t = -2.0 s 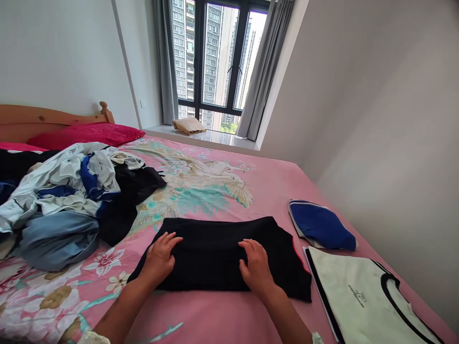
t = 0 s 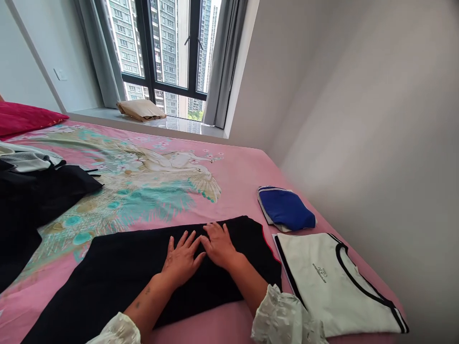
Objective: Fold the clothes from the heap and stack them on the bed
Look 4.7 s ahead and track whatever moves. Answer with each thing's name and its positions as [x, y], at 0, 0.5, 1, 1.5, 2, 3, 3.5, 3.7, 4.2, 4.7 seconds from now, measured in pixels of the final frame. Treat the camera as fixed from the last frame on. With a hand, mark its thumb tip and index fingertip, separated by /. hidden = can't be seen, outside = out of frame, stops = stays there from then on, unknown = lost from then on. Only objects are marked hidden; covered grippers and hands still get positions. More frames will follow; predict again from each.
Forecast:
black top with red trim: [169, 275] [165, 272] [166, 265] [170, 264] [181, 261] [178, 273] [184, 273] [181, 278] [159, 335] [160, 329]
left hand: [202, 249]/[204, 234] [213, 261]/[217, 238] [214, 254]/[220, 242] [221, 257]/[222, 240] [248, 260]/[257, 250] [217, 264]/[224, 242] outside/[131, 304] outside/[105, 311] outside outside/[107, 331]
right hand: [207, 234]/[208, 226] [252, 236]/[246, 233] [238, 231]/[240, 220] [263, 224]/[258, 220] [291, 297]/[285, 276] [289, 288]/[281, 279] [268, 303]/[247, 277] [265, 291]/[244, 272] outside/[253, 331] [231, 294]/[234, 292]

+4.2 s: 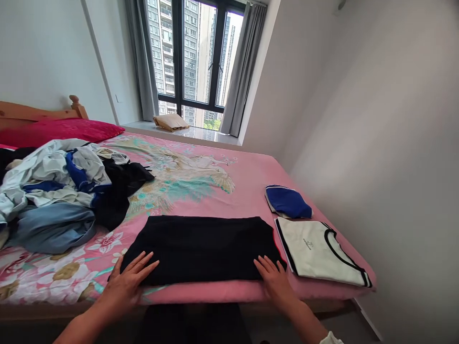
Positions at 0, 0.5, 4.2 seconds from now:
black top with red trim: [202, 248] [201, 250] [251, 241]
left hand: [134, 280]/[160, 261] [171, 260]/[175, 245] [262, 235]/[258, 226]
right hand: [270, 280]/[254, 260] [241, 242]/[243, 242] [282, 247]/[270, 251]

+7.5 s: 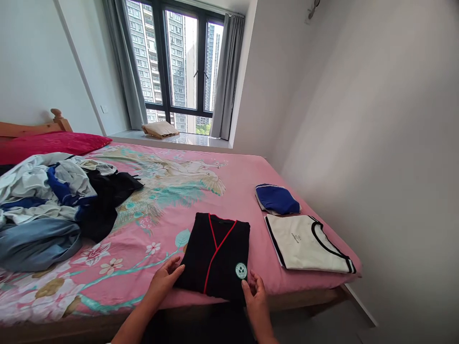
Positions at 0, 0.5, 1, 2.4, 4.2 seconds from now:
left hand: [186, 264]/[185, 257] [192, 269]/[195, 267] [191, 265]/[192, 265] [203, 236]/[202, 232] [200, 244]/[202, 246]
right hand: [245, 280]/[248, 271] [243, 277]/[245, 288] [241, 270]/[242, 276] [239, 243]/[240, 246] unknown

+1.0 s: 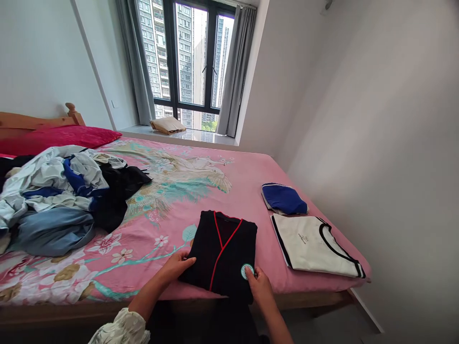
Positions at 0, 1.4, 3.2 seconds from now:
left hand: [199, 258]/[200, 258] [210, 231]/[209, 227] [208, 238]/[209, 241]
right hand: [248, 266]/[248, 271] [246, 240]/[246, 243] unknown

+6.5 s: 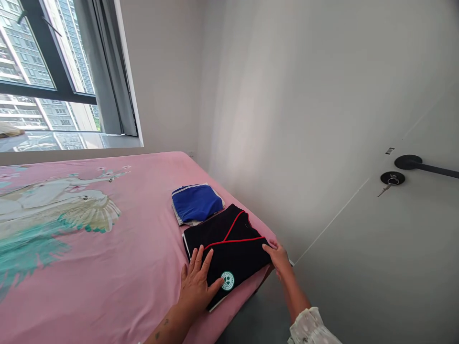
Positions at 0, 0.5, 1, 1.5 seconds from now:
right hand: [266, 243]/[272, 236] [224, 227]/[231, 216] [220, 221]/[229, 211] [231, 251]/[234, 234]

